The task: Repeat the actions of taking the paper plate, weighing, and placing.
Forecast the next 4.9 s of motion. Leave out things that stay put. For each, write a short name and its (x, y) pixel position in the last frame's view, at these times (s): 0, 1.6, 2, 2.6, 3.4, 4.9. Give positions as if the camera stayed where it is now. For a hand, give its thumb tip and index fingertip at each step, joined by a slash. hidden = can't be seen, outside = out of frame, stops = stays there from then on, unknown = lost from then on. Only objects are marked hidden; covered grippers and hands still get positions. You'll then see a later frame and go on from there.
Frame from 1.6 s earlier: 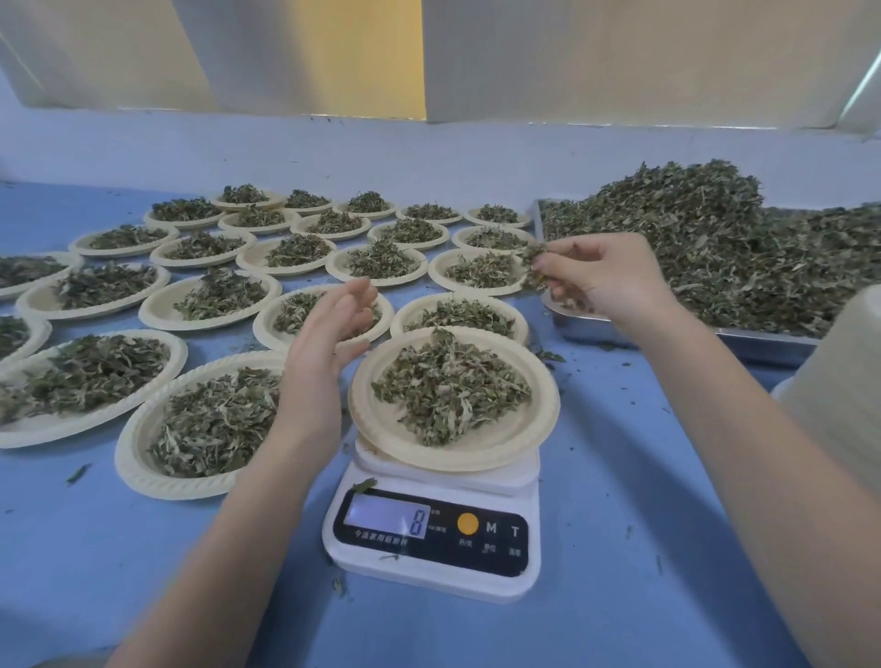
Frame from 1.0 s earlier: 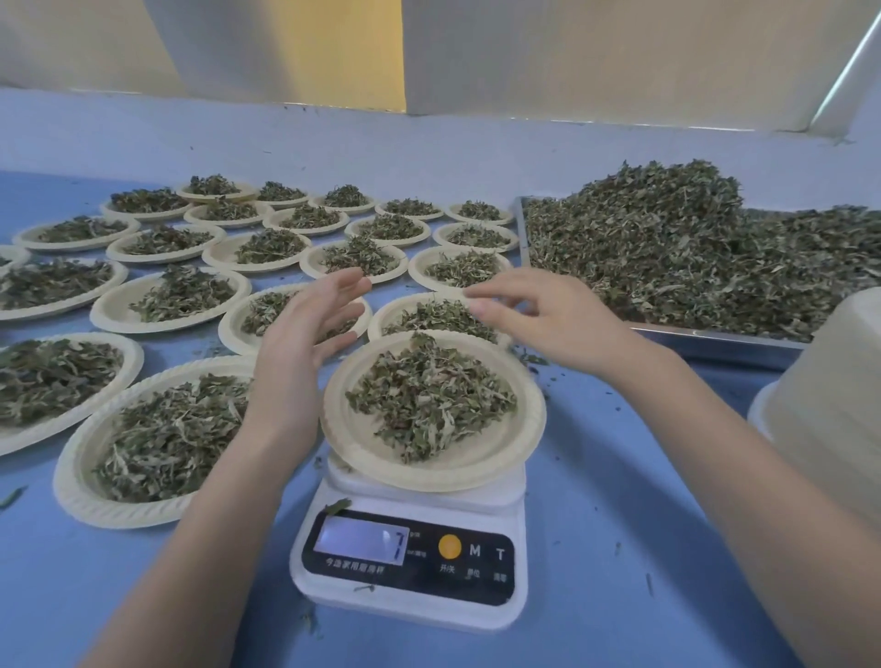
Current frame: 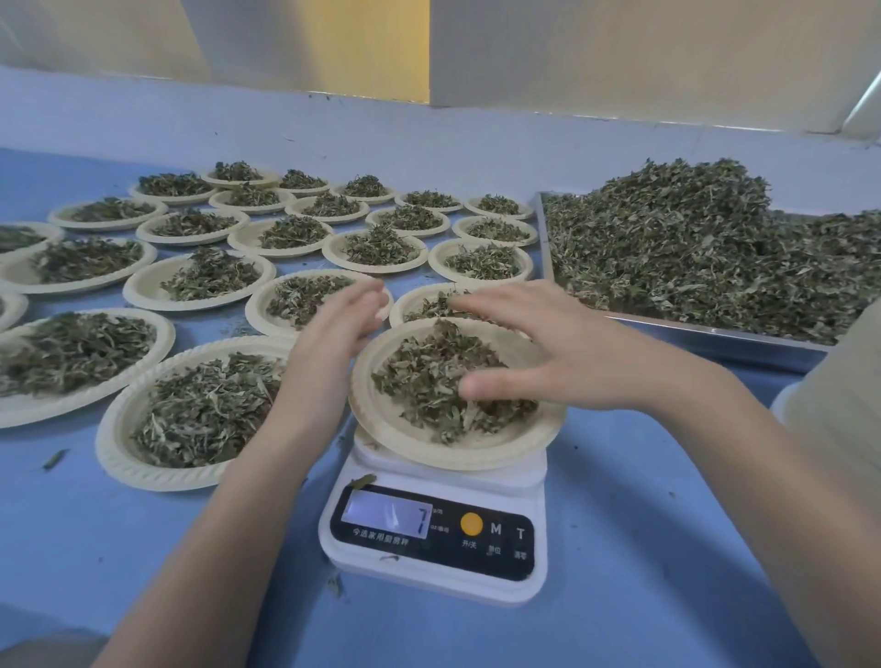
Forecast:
paper plate: (457, 393) hidden hidden (302, 186) stops
paper plate: hidden hidden hidden hidden outside (453, 348)

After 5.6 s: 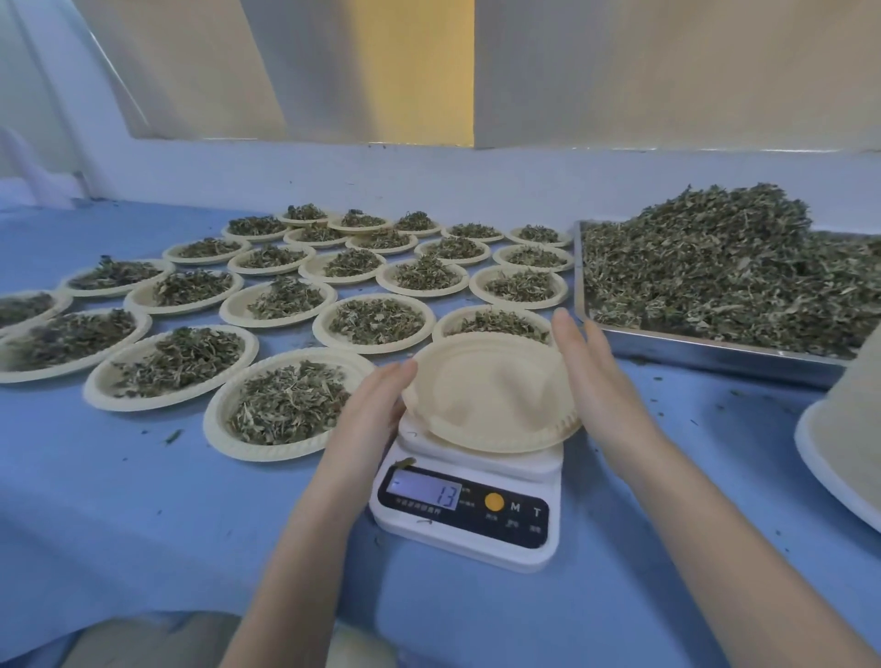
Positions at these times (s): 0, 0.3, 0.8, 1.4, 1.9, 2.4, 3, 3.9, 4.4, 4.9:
handful of dried leaves: hidden hidden hidden hidden hidden hidden hidden (603, 339) (612, 288) (512, 321)
left hand: (422, 365)/(428, 366) (397, 372)/(403, 361) (396, 369)/(397, 353) (399, 375)/(399, 358) (404, 372)/(401, 361) (578, 263)/(563, 236) (616, 307)/(612, 293) (614, 306)/(615, 320) (594, 246)/(616, 249) (494, 281)/(511, 282)
right hand: (560, 305)/(581, 306) (557, 307)/(576, 305) (552, 312)/(574, 310) (526, 506)/(603, 361) (579, 428)/(614, 345) (573, 274)/(635, 232) (692, 327)/(731, 332) (614, 317)/(617, 324) (605, 241)/(618, 261) (507, 269)/(516, 290)

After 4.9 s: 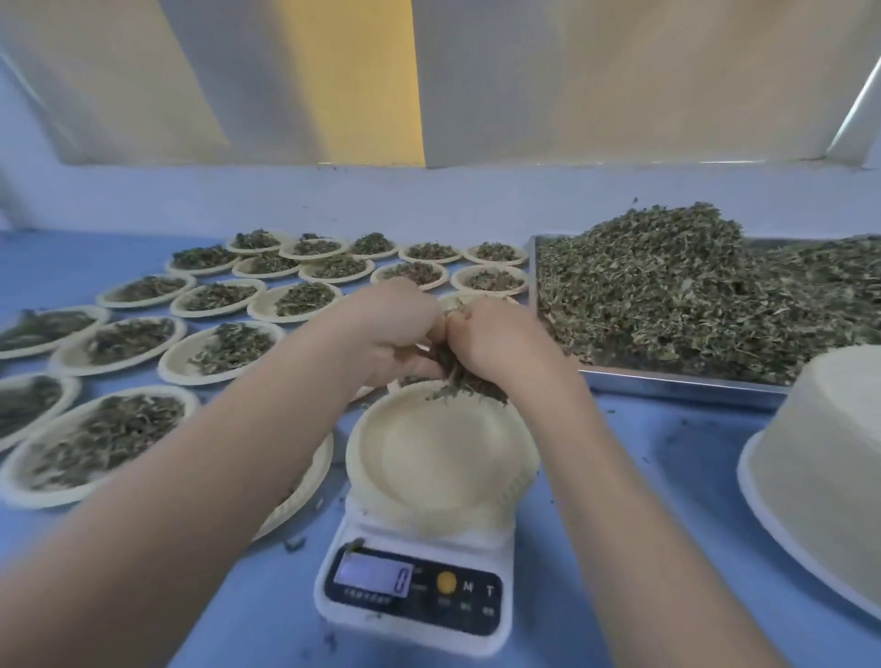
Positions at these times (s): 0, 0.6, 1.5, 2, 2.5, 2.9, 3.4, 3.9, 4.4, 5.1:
handful of dried leaves: (461, 375) (451, 454) stops
pinch of dried leaves: hidden hidden hidden hidden hidden (531, 329) (418, 380) (418, 395) (423, 394) (423, 385)
left hand: (438, 339)/(455, 339) (383, 381)/(412, 365) (452, 343)/(468, 328) (462, 358)/(469, 340) (448, 357)/(456, 344) (425, 338)/(435, 334) (409, 340)/(430, 337) (405, 358)/(432, 354) (412, 361)/(429, 365) (418, 359)/(431, 364)
right hand: (452, 321)/(463, 342) (471, 344)/(471, 371) (570, 314)/(572, 302) (546, 331)/(546, 336) (527, 335)/(554, 366) (509, 286)/(528, 326) (363, 387)/(382, 409) (405, 420)/(381, 402) (420, 419)/(387, 396) (415, 418)/(397, 388)

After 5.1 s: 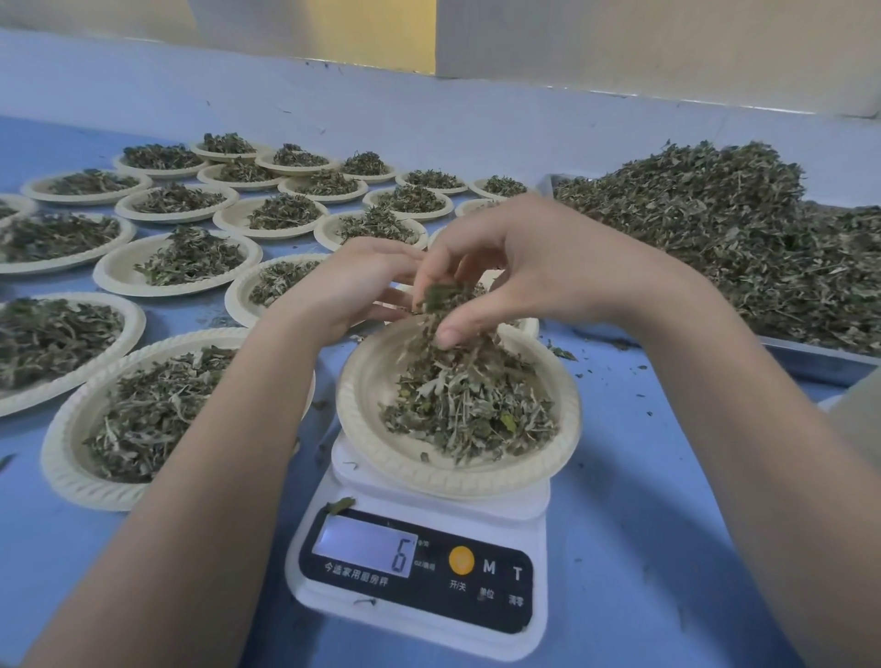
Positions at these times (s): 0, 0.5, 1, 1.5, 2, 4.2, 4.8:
paper plate: (458, 405) (458, 405) (458, 405) (458, 405) (458, 405) (374, 160) (381, 172)
handful of dried leaves: (468, 405) (468, 405) (468, 405) (468, 405) (468, 405) (372, 158) (382, 168)
pinch of dried leaves: (446, 306) (445, 302) (436, 302) (579, 267) hidden hidden hidden
left hand: (427, 284)/(447, 289) (418, 277)/(442, 281) (423, 280)/(444, 286) (435, 263)/(451, 261) (410, 285)/(420, 269) (291, 110)/(307, 142) (561, 232)/(588, 240)
right hand: (432, 349)/(411, 308) (467, 309)/(419, 308) (444, 317)/(419, 299) (566, 244)/(566, 249) (524, 285)/(541, 247) (357, 159)/(358, 161) (587, 155)/(559, 195)

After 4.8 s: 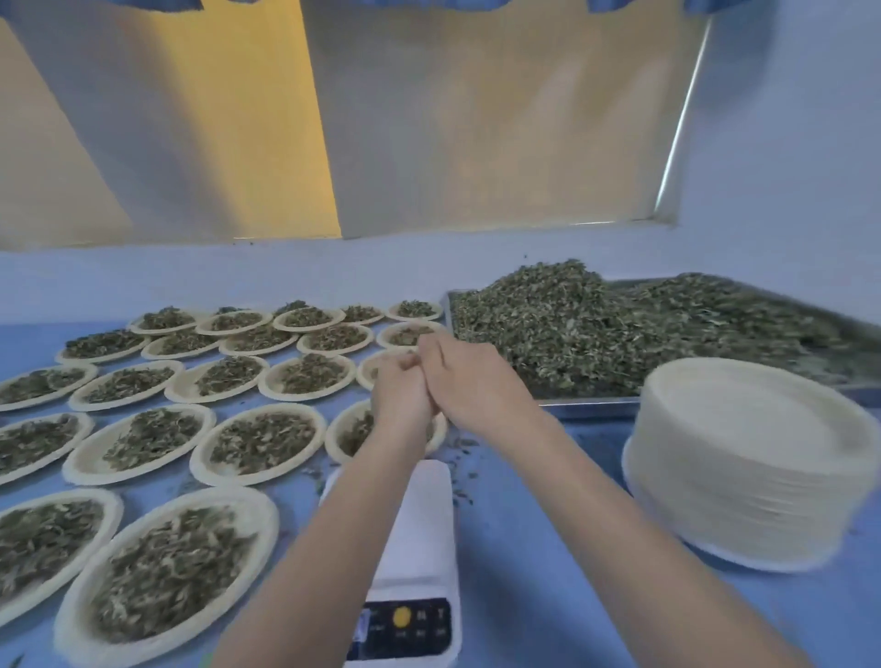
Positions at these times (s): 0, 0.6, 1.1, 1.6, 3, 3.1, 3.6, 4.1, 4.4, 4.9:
paper plate: (757, 413) (744, 412) (754, 398) (725, 369) (386, 493) stops
left hand: (430, 370)/(440, 380) (656, 404)/(655, 398) (651, 375)/(655, 351) (633, 344)/(651, 353) (301, 443)/(297, 436) (296, 444)/(297, 434) (347, 428)/(342, 381) (481, 382)/(507, 362) (473, 385)/(483, 361) (477, 375)/(480, 356)
right hand: (424, 338)/(420, 354) (740, 380)/(747, 365) (781, 356)/(786, 353) (717, 331)/(707, 322) (429, 395)/(422, 420) (438, 392)/(428, 407) (438, 385)/(429, 387) (521, 370)/(537, 364) (524, 337)/(533, 315) (486, 340)/(495, 342)

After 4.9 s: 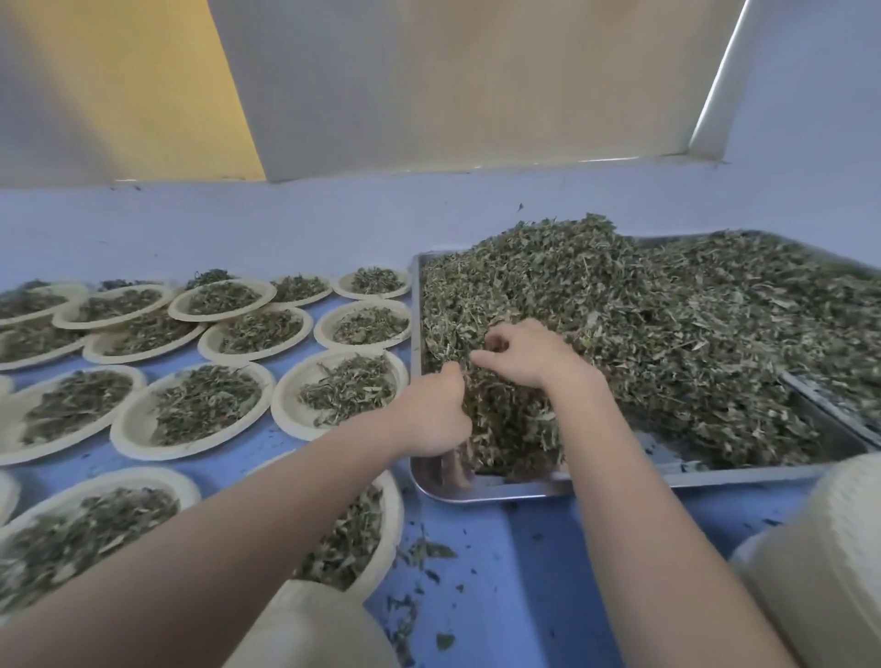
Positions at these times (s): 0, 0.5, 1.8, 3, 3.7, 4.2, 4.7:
handful of dried leaves: (507, 420) (468, 420) outside outside stops
left hand: (454, 413)/(460, 373) (454, 409)/(452, 369) (24, 559)/(89, 559) outside/(54, 640) (161, 564)/(172, 523) (162, 536)/(174, 496) (103, 590)/(117, 547)
right hand: (469, 349)/(482, 346) (452, 440)/(457, 395) outside/(154, 589) (287, 663)/(303, 514) (436, 440)/(477, 427) (440, 433)/(455, 458) (397, 412)/(423, 482)

